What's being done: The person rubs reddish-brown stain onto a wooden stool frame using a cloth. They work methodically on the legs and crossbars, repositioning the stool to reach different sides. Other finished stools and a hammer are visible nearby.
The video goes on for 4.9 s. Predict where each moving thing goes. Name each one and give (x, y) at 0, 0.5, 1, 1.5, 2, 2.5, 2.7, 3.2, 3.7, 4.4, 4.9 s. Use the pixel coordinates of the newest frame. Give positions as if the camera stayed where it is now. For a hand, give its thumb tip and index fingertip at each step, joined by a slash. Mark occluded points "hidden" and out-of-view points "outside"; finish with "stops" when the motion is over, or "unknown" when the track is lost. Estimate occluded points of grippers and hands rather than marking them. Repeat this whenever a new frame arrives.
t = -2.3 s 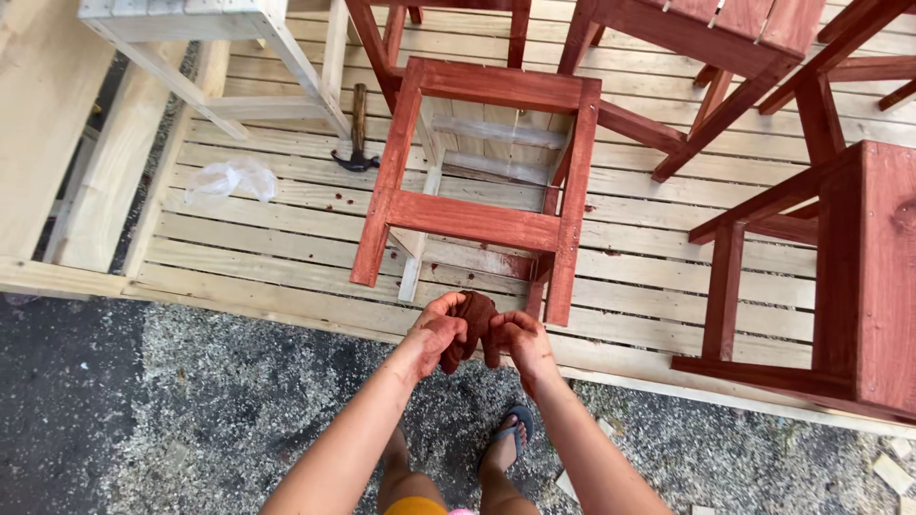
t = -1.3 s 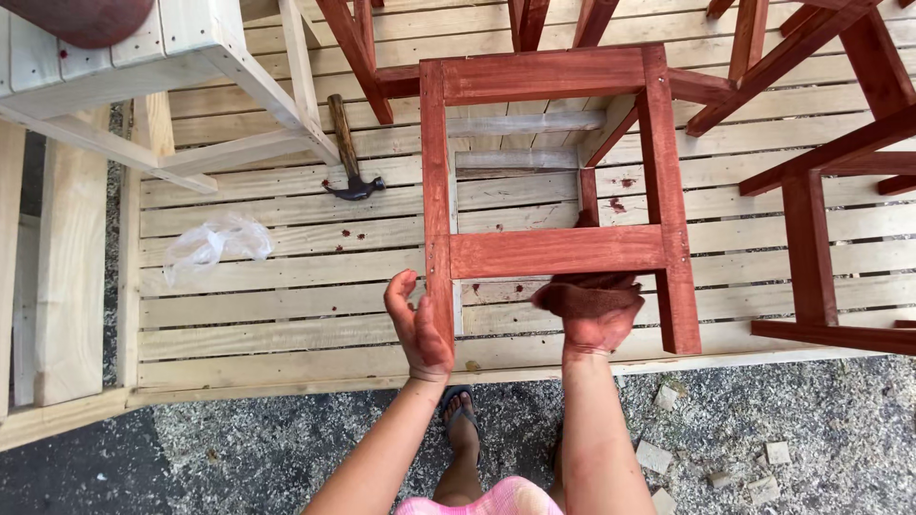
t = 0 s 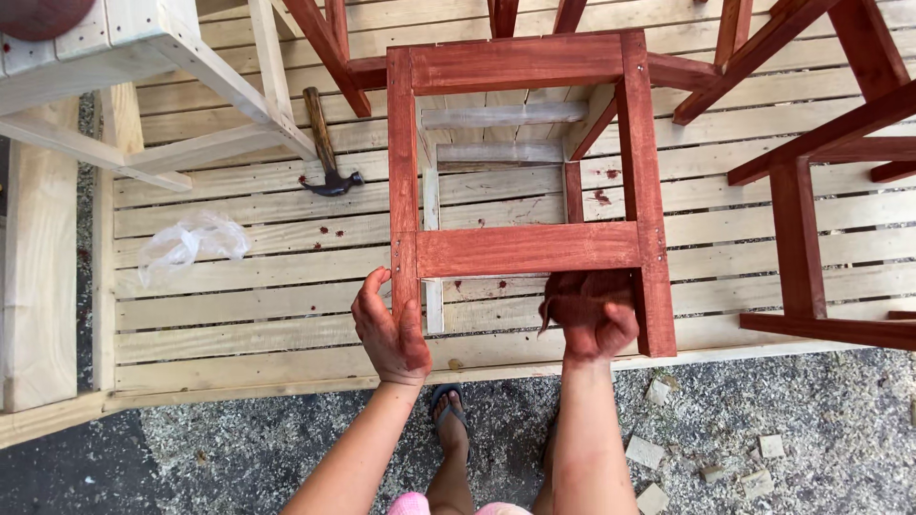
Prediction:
stain-soaked brown cloth: (584, 298) (595, 308) (584, 288) (580, 281) (585, 295) (583, 292) (583, 275) (458, 281) (454, 221) (462, 280) (456, 213)
left hand: (414, 302)/(384, 272) (419, 302)/(386, 273) (414, 292)/(378, 267) (416, 283)/(377, 260) (420, 289)/(379, 263) (431, 289)/(391, 260) (431, 291)/(390, 260) (435, 295)/(392, 261) (437, 297)/(400, 262) stops
right hand: (607, 313)/(610, 252) (612, 343)/(623, 273) (600, 306)/(609, 247) (604, 299)/(611, 252) (604, 323)/(618, 261) (608, 306)/(615, 253) (603, 282)/(611, 238) (469, 294)/(462, 243) (480, 278)/(468, 237) (525, 270)/(486, 235) (519, 242)/(490, 221)

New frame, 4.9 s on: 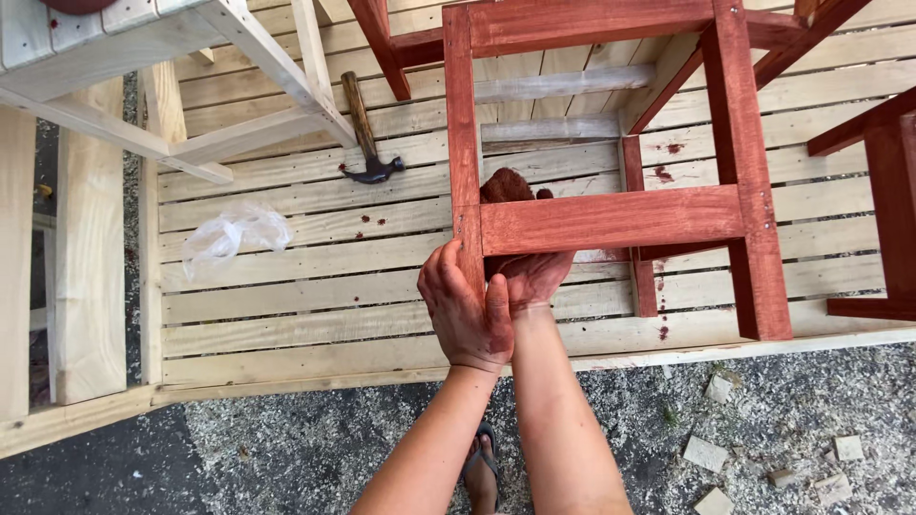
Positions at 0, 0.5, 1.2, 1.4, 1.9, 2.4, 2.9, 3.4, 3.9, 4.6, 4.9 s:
stain-soaked brown cloth: (507, 190) (512, 263) (648, 262) (662, 280) (646, 247) (515, 262) (504, 261) (514, 265) (510, 266) (502, 270) (518, 269)
left hand: (504, 277)/(456, 241) (495, 271)/(450, 239) (486, 268)/(441, 237) (484, 267)/(441, 238) (489, 265)/(443, 233) (488, 266)/(444, 233) (485, 267)/(441, 237) (493, 272)/(447, 240) (497, 266)/(451, 233) (485, 248)/(441, 217) (482, 252)/(441, 222)
right hand: (578, 219)/(544, 197) (601, 229)/(546, 200) (681, 264)/(681, 212) (682, 307)/(681, 245) (684, 244)/(679, 190) (530, 266)/(505, 233) (485, 245)/(453, 239) (491, 257)/(465, 246) (517, 289)/(487, 244) (516, 291)/(483, 242) (553, 273)/(531, 222)

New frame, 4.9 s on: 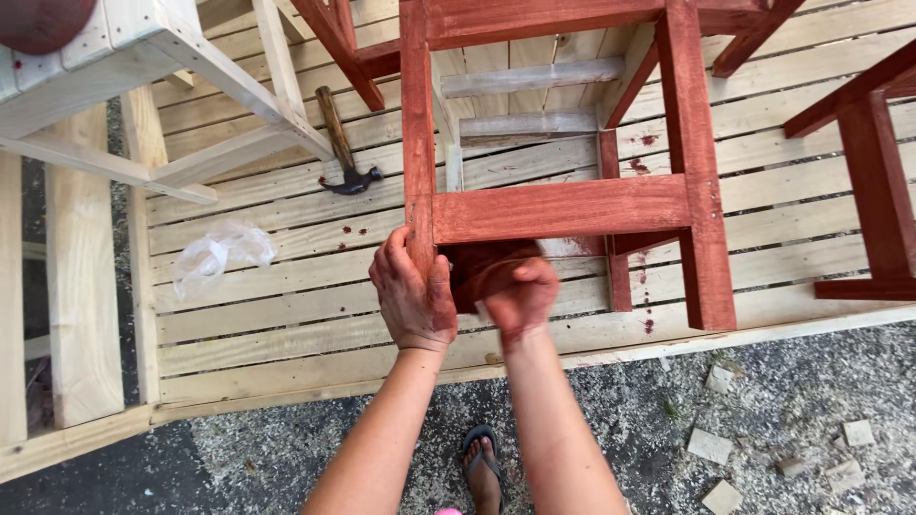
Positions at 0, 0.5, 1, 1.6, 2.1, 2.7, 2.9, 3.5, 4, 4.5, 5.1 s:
stain-soaked brown cloth: (490, 269) (616, 243) (626, 273) (765, 423) outside (701, 174) (672, 154) outside (665, 7) (684, 109) (730, 341)
left hand: (447, 255)/(407, 227) (444, 253)/(406, 225) (447, 253)/(408, 228) (465, 235)/(426, 213) (444, 212)/(403, 193) (436, 225)/(394, 211) (432, 227)/(392, 213) (429, 232)/(386, 219) (427, 240)/(387, 223) (425, 236)/(389, 223) (434, 219)/(399, 203)
right hand: (523, 271)/(500, 221) (650, 241)/(654, 193) (637, 312)/(649, 256) (812, 422)/(842, 332) unknown

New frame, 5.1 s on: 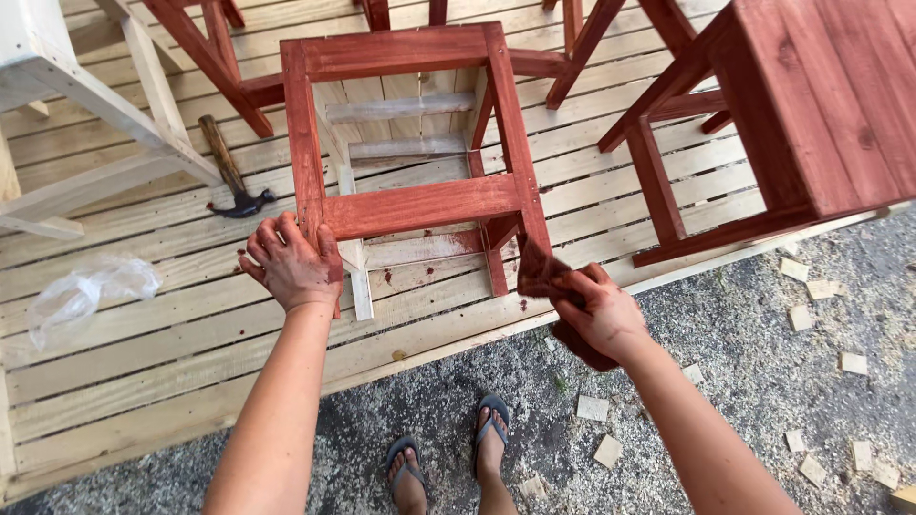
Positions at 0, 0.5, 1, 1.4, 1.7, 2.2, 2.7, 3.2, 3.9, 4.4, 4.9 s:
stain-soaked brown cloth: (563, 298) (621, 220) (519, 188) (561, 285) (584, 180) (501, 67) (517, 155) (566, 308) (504, 220) (365, 237) (498, 217)
left hand: (327, 229)/(293, 217) (332, 233)/(297, 219) (331, 235)/(297, 224) (331, 235)/(293, 224) (331, 239)/(293, 226) (328, 244)/(288, 232) (326, 241)/(290, 232) (337, 227)/(300, 215) (348, 230)/(313, 215) (327, 234)/(299, 219) (340, 235)/(309, 218)
right hand: (558, 305)/(559, 284) (619, 202)/(632, 164) (509, 172)/(520, 131) (557, 293)/(549, 253) (580, 166)/(578, 129) (475, 46)/(499, 19) (504, 146)/(511, 124) (552, 313)/(558, 281) (492, 206)/(510, 182) (353, 265)/(350, 229) (497, 209)/(514, 180)

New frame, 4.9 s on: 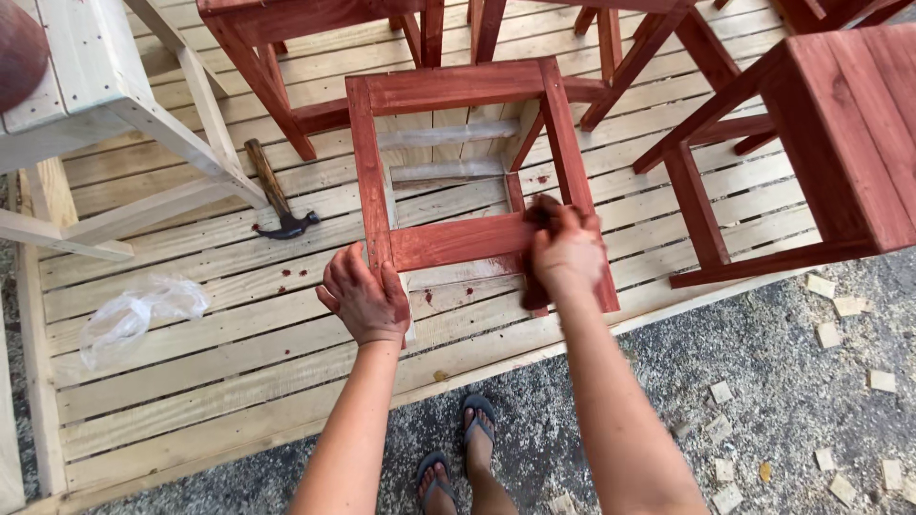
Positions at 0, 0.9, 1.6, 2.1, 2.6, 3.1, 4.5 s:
stain-soaked brown cloth: (542, 243) (560, 213) (456, 243) (382, 264) (355, 229) (446, 100) (336, 147)
left hand: (390, 262)/(360, 245) (375, 266)/(346, 255) (373, 277)/(350, 261) (278, 325)/(263, 318) (223, 278)/(207, 269) (213, 264)/(201, 257) (224, 264)/(221, 263)
right hand: (542, 235)/(558, 206) (561, 216)/(559, 180) (438, 269)/(454, 249) (360, 284)/(361, 263) (367, 209)/(371, 180) (445, 72)/(466, 45) (328, 162)/(329, 142)

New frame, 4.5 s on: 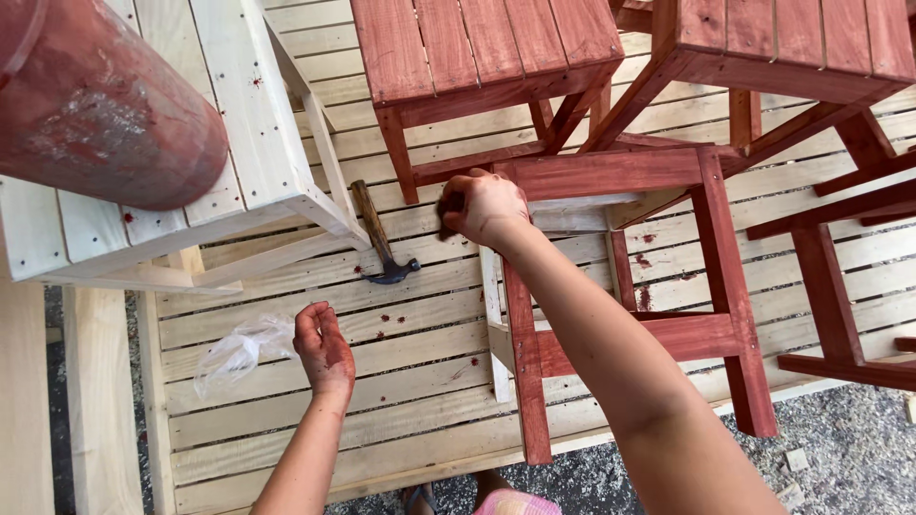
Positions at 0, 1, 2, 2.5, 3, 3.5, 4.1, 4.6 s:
stain-soaked brown cloth: (458, 207) (503, 269) (674, 379) (643, 314) (519, 333) (581, 336) (719, 288) (647, 313)
left hand: (330, 310)/(326, 308) (341, 315)/(338, 314) (343, 348)/(342, 346) (327, 357)/(330, 359) (335, 361)/(339, 359) (301, 373)/(306, 370) (331, 362)/(337, 360) (331, 366)/(335, 364)
right hand: (449, 223)/(449, 201) (491, 282)/(492, 256) (673, 369)/(706, 333) (629, 306)/(658, 287) (495, 353)/(494, 339) (580, 339)/(576, 323) (685, 306)/(726, 277) (623, 313)/(649, 295)

